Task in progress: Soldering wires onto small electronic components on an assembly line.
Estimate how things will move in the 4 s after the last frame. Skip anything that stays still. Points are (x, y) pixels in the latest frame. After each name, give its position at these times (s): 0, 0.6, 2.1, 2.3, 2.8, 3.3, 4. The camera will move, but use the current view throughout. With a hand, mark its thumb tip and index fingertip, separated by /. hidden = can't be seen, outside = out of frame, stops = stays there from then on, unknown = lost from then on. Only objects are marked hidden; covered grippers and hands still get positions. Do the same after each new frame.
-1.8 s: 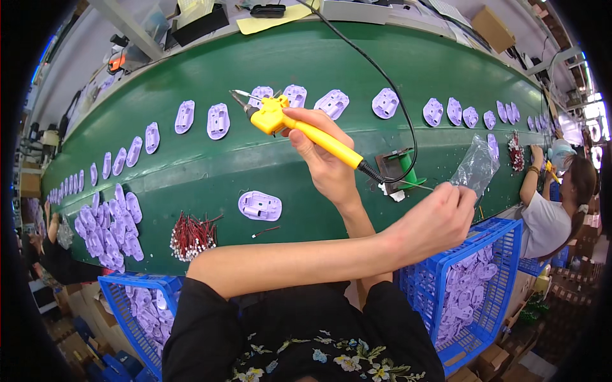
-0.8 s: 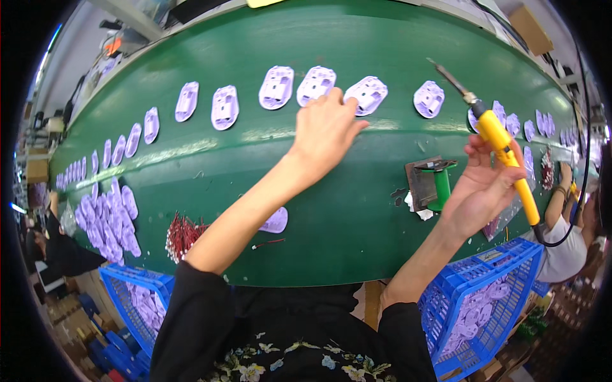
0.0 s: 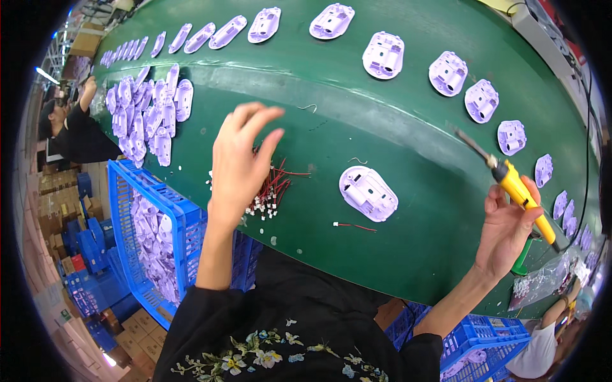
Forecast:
yellow soldering iron: (514, 187) (489, 185) (461, 214) (447, 203) (439, 191) (424, 175) (447, 156)
red and black wire with white connector: hidden hidden (311, 173) (264, 144) (295, 210) (308, 197) (316, 196)
left hand: (276, 130)/(275, 113) (277, 152)/(292, 111) (297, 181)/(302, 177) (266, 149)/(265, 144) (287, 213)/(287, 209) (303, 199)/(300, 196) (317, 197)/(311, 190)
right hand: (544, 209)/(524, 173) (522, 203)/(494, 169) (484, 217)/(469, 200) (478, 210)/(457, 192) (477, 195)/(457, 176) (449, 173)/(441, 164) (472, 143)/(460, 139)

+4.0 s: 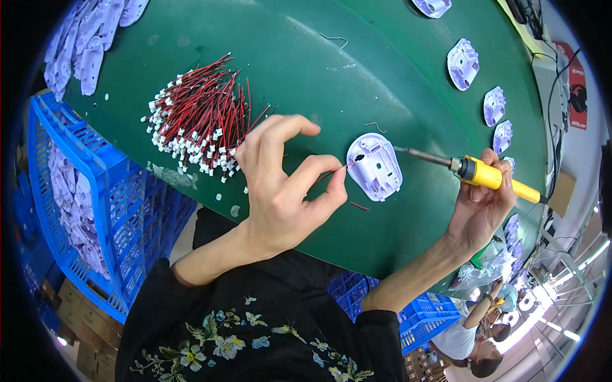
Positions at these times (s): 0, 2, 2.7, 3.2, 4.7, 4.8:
yellow soldering iron: (482, 173) (446, 161) (448, 165) (457, 167) (451, 160) (446, 159)
red and black wire with white connector: (330, 173) (320, 154) (324, 154) (328, 163) (327, 153) (327, 153)
left hand: (328, 172)/(327, 164) (326, 157)/(323, 151) (330, 156)/(325, 150) (332, 165)/(330, 158) (333, 155)/(330, 148) (332, 156)/(330, 148)
right hand: (511, 178)/(498, 165) (464, 162)/(470, 152) (461, 169)/(472, 154) (471, 173)/(480, 160) (473, 167)/(476, 153) (467, 164)/(470, 150)

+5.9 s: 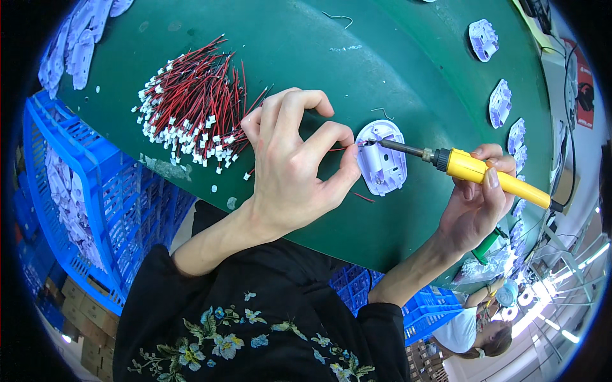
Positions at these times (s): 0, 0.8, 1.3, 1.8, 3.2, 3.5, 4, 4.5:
yellow soldering iron: (465, 166) (468, 165) (466, 164) (465, 166) (496, 187) (496, 187) (491, 183) (480, 207)
red and black wire with white connector: (338, 149) (337, 149) (340, 149) hidden (350, 149) (350, 150) (356, 148) (351, 157)
right hand: (489, 173)/(491, 161) (493, 171)/(491, 161) (492, 170)/(491, 159) (492, 172)/(494, 158) (517, 182)/(504, 182) (516, 186)/(504, 183) (516, 192)/(511, 182) (503, 208)/(500, 196)

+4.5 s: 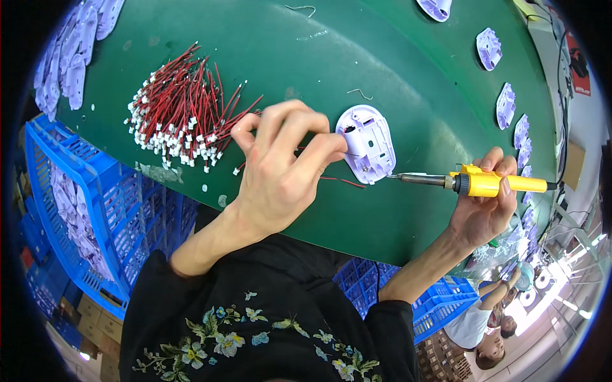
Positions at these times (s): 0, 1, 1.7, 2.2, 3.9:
yellow soldering iron: (480, 182) (454, 167) (448, 161) stops
left hand: (334, 155)/(336, 144) (335, 171)/(341, 168) stops
right hand: (504, 180)/(500, 168) (480, 160)/(471, 160) (471, 152)/(467, 156) (467, 152)/(466, 157) (475, 150)/(465, 150)

